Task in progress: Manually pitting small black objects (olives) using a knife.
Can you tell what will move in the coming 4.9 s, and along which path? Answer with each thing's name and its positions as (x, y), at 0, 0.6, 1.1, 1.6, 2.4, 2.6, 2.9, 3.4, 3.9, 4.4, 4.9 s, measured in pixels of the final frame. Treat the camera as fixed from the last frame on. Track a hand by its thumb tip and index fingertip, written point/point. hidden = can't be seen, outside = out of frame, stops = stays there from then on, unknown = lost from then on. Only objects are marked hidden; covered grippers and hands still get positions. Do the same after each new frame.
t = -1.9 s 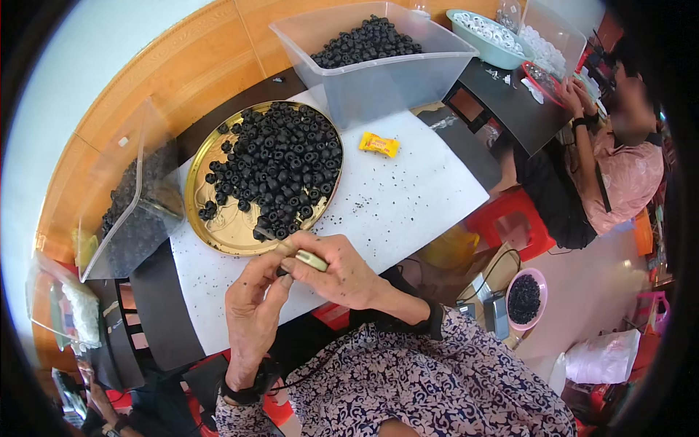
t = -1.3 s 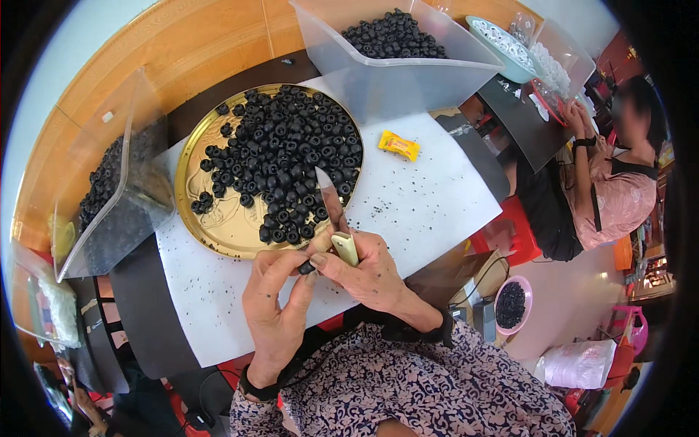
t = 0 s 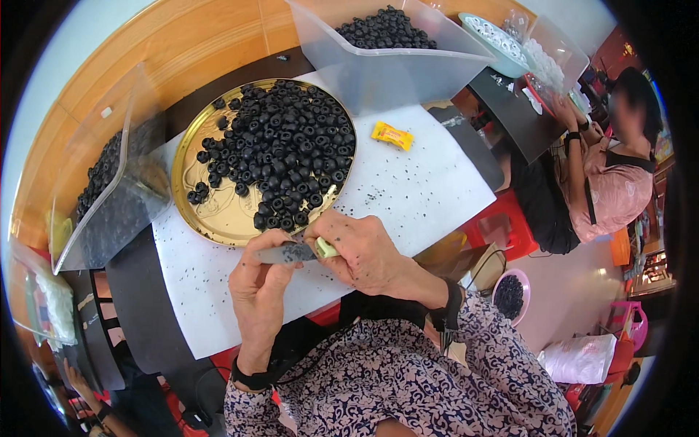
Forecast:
small knife with pale green handle: (297, 252) (289, 260) (281, 219) (318, 218) (333, 196) (357, 196) (354, 195) (356, 202) (359, 203) (353, 201) (344, 201)
small black olive-like piece: (291, 248) (289, 249) (309, 293) (292, 258) (297, 259) (258, 258) (61, 176) hidden hidden hidden hidden
small black olive-like piece: hidden hidden hidden hidden hidden hidden hidden (201, 189) (243, 205) (279, 250) (300, 246)
left hand: (291, 262)/(289, 241) (290, 262)/(291, 243) (307, 298)/(315, 285) (293, 267)/(295, 254) (294, 266)/(303, 253) (253, 268)/(258, 249) (58, 189)/(60, 177) (198, 196)/(194, 180) (246, 218)/(245, 199) (289, 260)/(285, 238) (299, 257)/(294, 217)
right hand: (317, 255)/(319, 239) (314, 260)/(314, 244) (312, 243)/(319, 229) (307, 258)/(312, 256) (315, 233)/(314, 244) (329, 222)/(332, 237) (326, 228)/(328, 241) (325, 231)/(326, 247) (328, 233)/(329, 247) (326, 233)/(325, 246) (315, 239)/(306, 234)

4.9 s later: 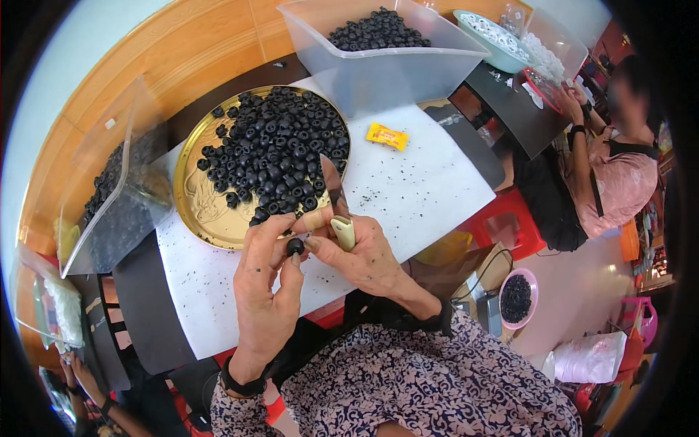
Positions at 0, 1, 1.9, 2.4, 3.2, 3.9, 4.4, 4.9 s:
small knife with pale green handle: (337, 202) (337, 199) (293, 265) (288, 267) (291, 241) (329, 248) (362, 219) (366, 209)
small black olive-like piece: (295, 247) (300, 251) (291, 253) (290, 253) (291, 272) (297, 261) (314, 245) (319, 239)
left hand: (295, 258)/(289, 219) (304, 260)/(297, 240) (292, 265)/(292, 243) (291, 265)/(293, 246) (292, 280)/(297, 270) (297, 271)/(300, 251) (313, 261)/(314, 243) (313, 255)/(317, 246)
right hand: (309, 240)/(301, 236) (309, 244)/(313, 247) (311, 264)/(315, 245) (311, 265)/(314, 246) (309, 243)/(313, 232) (305, 265)/(312, 259) (322, 244)/(334, 241) (330, 228)/(341, 234)

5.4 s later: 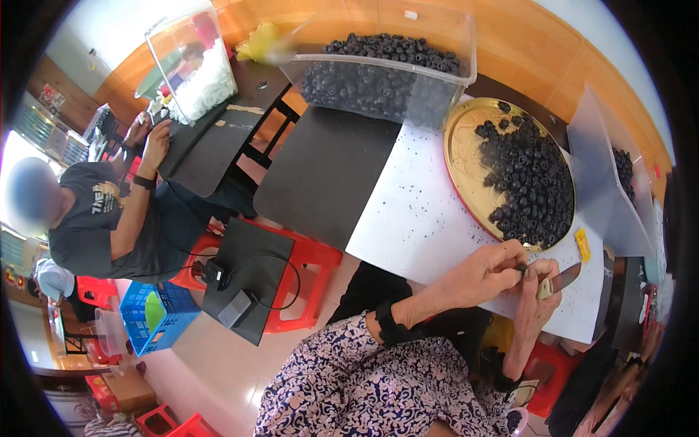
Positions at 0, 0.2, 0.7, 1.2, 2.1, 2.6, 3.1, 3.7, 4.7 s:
small knife with pale green handle: (559, 281) (558, 282) (565, 279) (567, 280) (567, 286) (568, 290) (563, 286) (545, 282) (538, 261)
small black olive-like piece: (521, 270) (519, 272) (522, 268) (522, 269) (523, 272) (520, 276) (506, 276) (508, 284) hidden
left hand: (518, 276)/(521, 272) (515, 277)/(522, 270) (517, 275)/(522, 271) (518, 276)/(521, 272) (515, 281)/(521, 273) (514, 285)/(522, 275) (501, 284)/(511, 273) (500, 288)/(512, 278) (491, 176)/(479, 150)
right hand: (532, 267)/(532, 275) (529, 268)/(530, 278) (529, 267)/(531, 271) (531, 267)/(534, 274) (529, 271)/(534, 275) (528, 275)/(532, 278) (538, 271)/(530, 274) (517, 274)/(520, 274) (529, 280)/(530, 275)

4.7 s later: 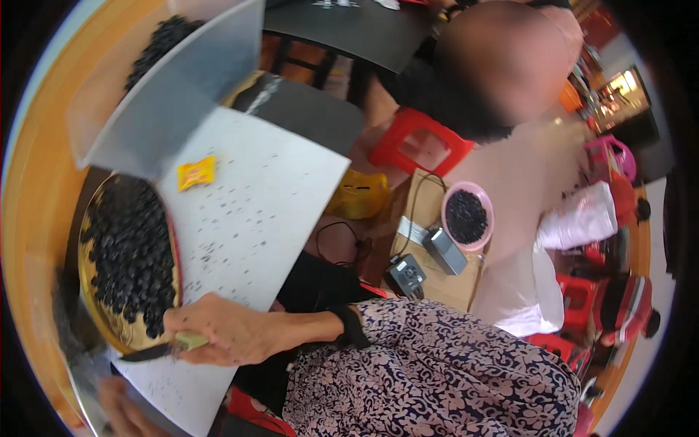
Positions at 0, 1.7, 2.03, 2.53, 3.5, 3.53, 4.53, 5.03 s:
small knife with pale green handle: (164, 349) (119, 373) (130, 386) (196, 326) (191, 312) (192, 312) (192, 310) (191, 316)
left hand: (114, 406)/(103, 392) (154, 354)/(145, 340) (152, 396)/(146, 380) (156, 386)/(155, 380) (193, 357)/(181, 336) (196, 356)/(183, 334) (189, 356)/(173, 341) (190, 362)/(174, 348)
right hand: (180, 372)/(181, 353) (149, 387)/(154, 375) (162, 394)/(163, 380) (188, 345)/(193, 343) (181, 346)/(179, 339) (182, 346)/(179, 338) (192, 350)/(183, 340) (194, 353)/(179, 339)

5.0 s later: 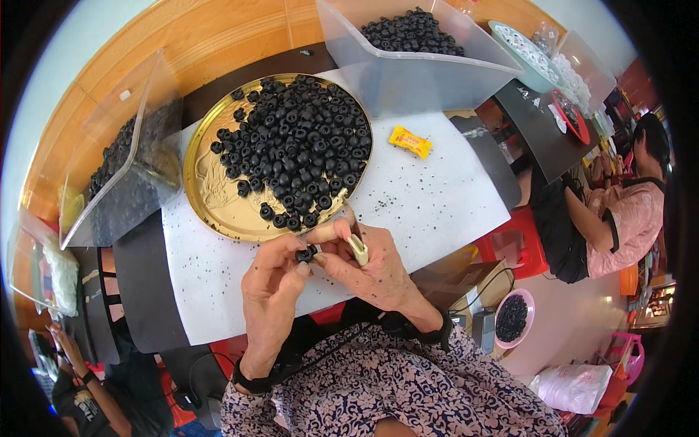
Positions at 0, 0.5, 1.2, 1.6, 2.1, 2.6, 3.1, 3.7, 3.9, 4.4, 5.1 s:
small knife with pale green handle: (354, 234) (353, 236) (357, 240) (375, 226) (373, 229) (363, 228) (369, 226) (376, 219) (377, 218) (384, 220) (372, 226)
small black olive-like piece: (305, 255) (305, 256) (312, 256) (315, 255) (315, 258) (311, 258) (317, 257) (317, 254) (319, 253) (317, 255) (86, 143)
left hand: (301, 268)/(302, 245) (303, 265)/(296, 234) (308, 265)/(306, 244) (312, 264)/(313, 246) (314, 267)/(312, 246) (312, 271)/(304, 244) (309, 270)/(302, 243) (275, 260)/(298, 242) (283, 260)/(301, 243) (318, 267)/(316, 249) (85, 151)/(85, 146)
right hand: (320, 263)/(316, 242) (320, 264)/(321, 244) (322, 258)/(320, 244) (330, 250)/(326, 246) (328, 257)/(325, 246) (326, 259)/(322, 247) (331, 250)/(323, 244) (331, 252)/(327, 248) (330, 250)/(326, 246) (338, 242)/(332, 239) (332, 247)/(325, 249)

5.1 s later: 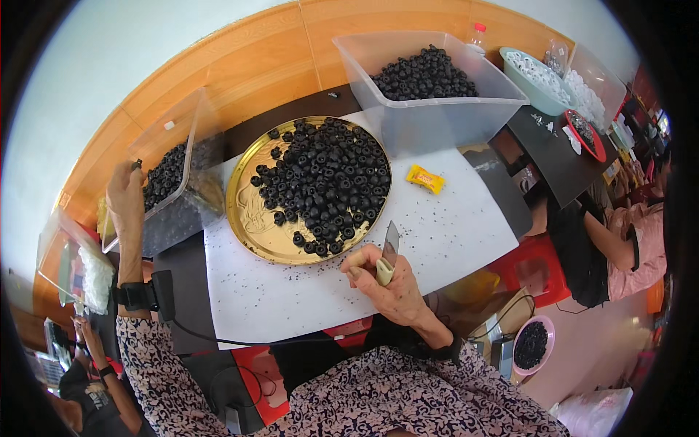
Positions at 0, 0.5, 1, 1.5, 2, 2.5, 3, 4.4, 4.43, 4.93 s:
small knife with pale green handle: (388, 255) (395, 259) (390, 263) (389, 251) (395, 243) (389, 242) (331, 284) (377, 246) (373, 251) (351, 270)
small black olive-like piece: (137, 165) (154, 162) hidden hidden hidden hidden hidden hidden hidden hidden
small black olive-like piece: (298, 239) (298, 239) (298, 239) (320, 255) (342, 276) (338, 277) (322, 272) (326, 284) stops
left hand: (135, 171)/(135, 167) (154, 168)/(153, 163) (282, 233)/(292, 219) (318, 270)/(321, 247) (339, 285)/(341, 267) (332, 286)/(333, 270) (321, 285)/(319, 264) (325, 294)/(329, 285) (325, 293)/(330, 283) (335, 292)/(335, 280)
right hand: (352, 271)/(347, 273) (359, 276)/(351, 275) (354, 277)/(347, 275) (351, 270)/(350, 267) (350, 271)/(346, 265) (353, 271)/(349, 273) (353, 277)/(347, 267) (352, 258)/(357, 263) (350, 262)/(356, 265) (338, 287)/(351, 276)

